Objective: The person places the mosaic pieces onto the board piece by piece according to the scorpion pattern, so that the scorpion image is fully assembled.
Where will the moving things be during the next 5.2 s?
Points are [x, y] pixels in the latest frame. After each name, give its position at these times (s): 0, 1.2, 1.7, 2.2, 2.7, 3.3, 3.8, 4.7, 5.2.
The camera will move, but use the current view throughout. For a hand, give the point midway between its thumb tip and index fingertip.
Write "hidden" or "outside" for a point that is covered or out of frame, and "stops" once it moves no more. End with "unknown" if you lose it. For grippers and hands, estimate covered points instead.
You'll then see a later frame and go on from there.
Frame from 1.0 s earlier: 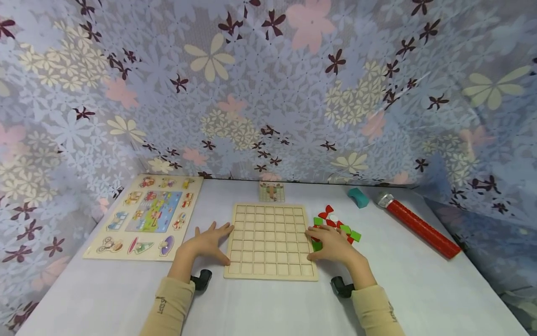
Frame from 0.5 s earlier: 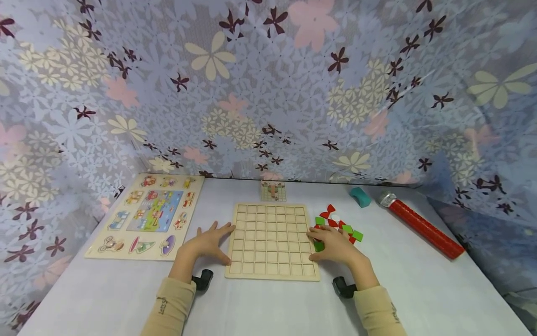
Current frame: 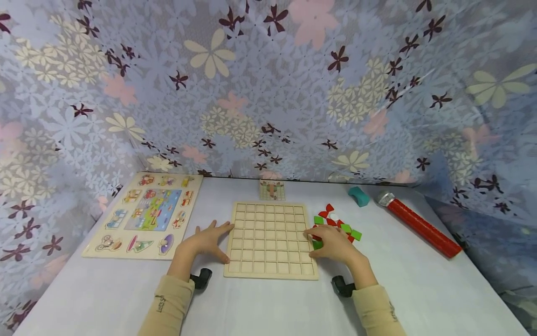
red quarter-circle mosaic piece: hidden [323, 214] [323, 214] [323, 214] [322, 213] [308, 202] [300, 213] stops
right hand: [313, 242] [337, 216] [333, 219] [334, 220] [330, 213] [310, 203] [306, 208] [306, 211] [305, 213]

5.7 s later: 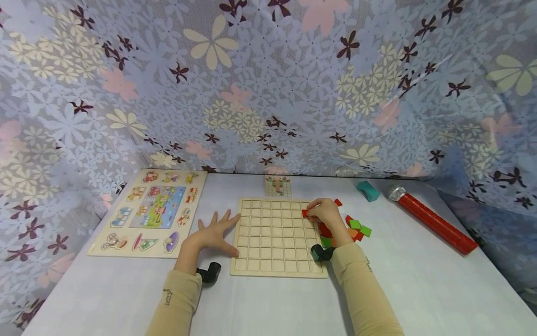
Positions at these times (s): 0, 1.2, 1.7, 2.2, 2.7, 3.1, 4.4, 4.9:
green square mosaic piece: [326, 217] [326, 217] [326, 217] [326, 217] [326, 217] [326, 217] [315, 201] [301, 204]
right hand: [312, 210] [313, 206] [332, 195] [339, 196] [336, 208] [336, 209] [320, 199] [309, 200]

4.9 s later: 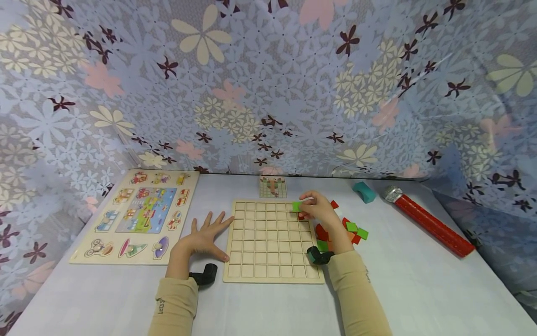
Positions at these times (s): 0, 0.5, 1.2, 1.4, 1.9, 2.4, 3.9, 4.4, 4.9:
green square mosaic piece: [297, 206] [294, 213] stops
red quarter-circle mosaic piece: [326, 211] [326, 211] [326, 211] [326, 211] [326, 211] [326, 211] [308, 201] [296, 203] [292, 208]
right hand: [306, 202] [302, 209] [300, 212] [300, 213] [311, 207] [328, 208] [315, 199] [304, 200] [299, 204]

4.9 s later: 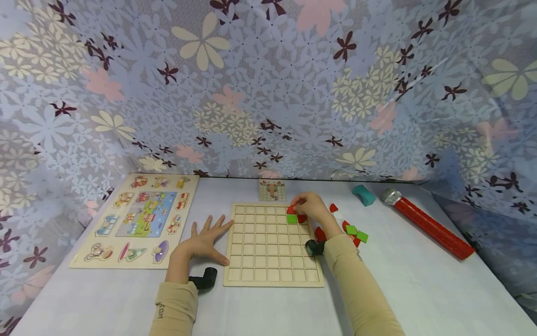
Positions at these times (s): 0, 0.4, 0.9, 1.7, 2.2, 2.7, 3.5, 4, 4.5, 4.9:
round white eye piece: hidden hidden hidden hidden [336, 220] [336, 220] [328, 198] [321, 202] [311, 204] [302, 203]
right hand: [299, 206] [298, 208] [304, 204] [326, 203] [337, 206] [340, 215] [333, 191] [326, 196] [315, 199] [306, 199]

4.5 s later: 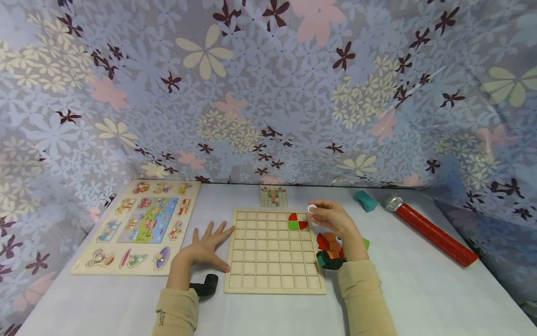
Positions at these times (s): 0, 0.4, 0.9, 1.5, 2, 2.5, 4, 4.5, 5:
round white eye piece: [312, 209] [303, 209] [292, 209] [282, 214] stops
right hand: [316, 205] [307, 205] [298, 206] [289, 211] [287, 213] [288, 212] [320, 210] [339, 206] [339, 212]

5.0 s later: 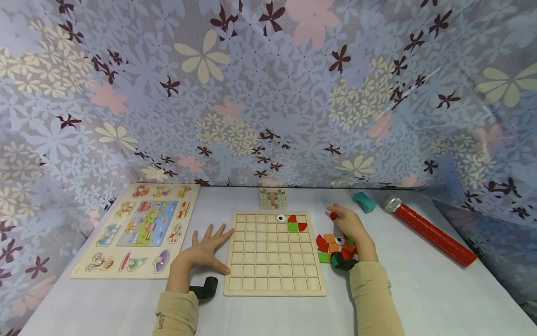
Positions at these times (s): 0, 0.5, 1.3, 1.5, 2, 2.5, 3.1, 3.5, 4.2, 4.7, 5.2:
red quarter-circle mosaic piece: [334, 216] [336, 218] [323, 205] [320, 205] [303, 209] [291, 216] [283, 222] [281, 226] stops
right hand: [338, 213] [337, 218] [329, 205] [324, 204] [310, 204] [297, 213] [289, 220] [288, 223] [288, 226] [297, 220] [316, 218]

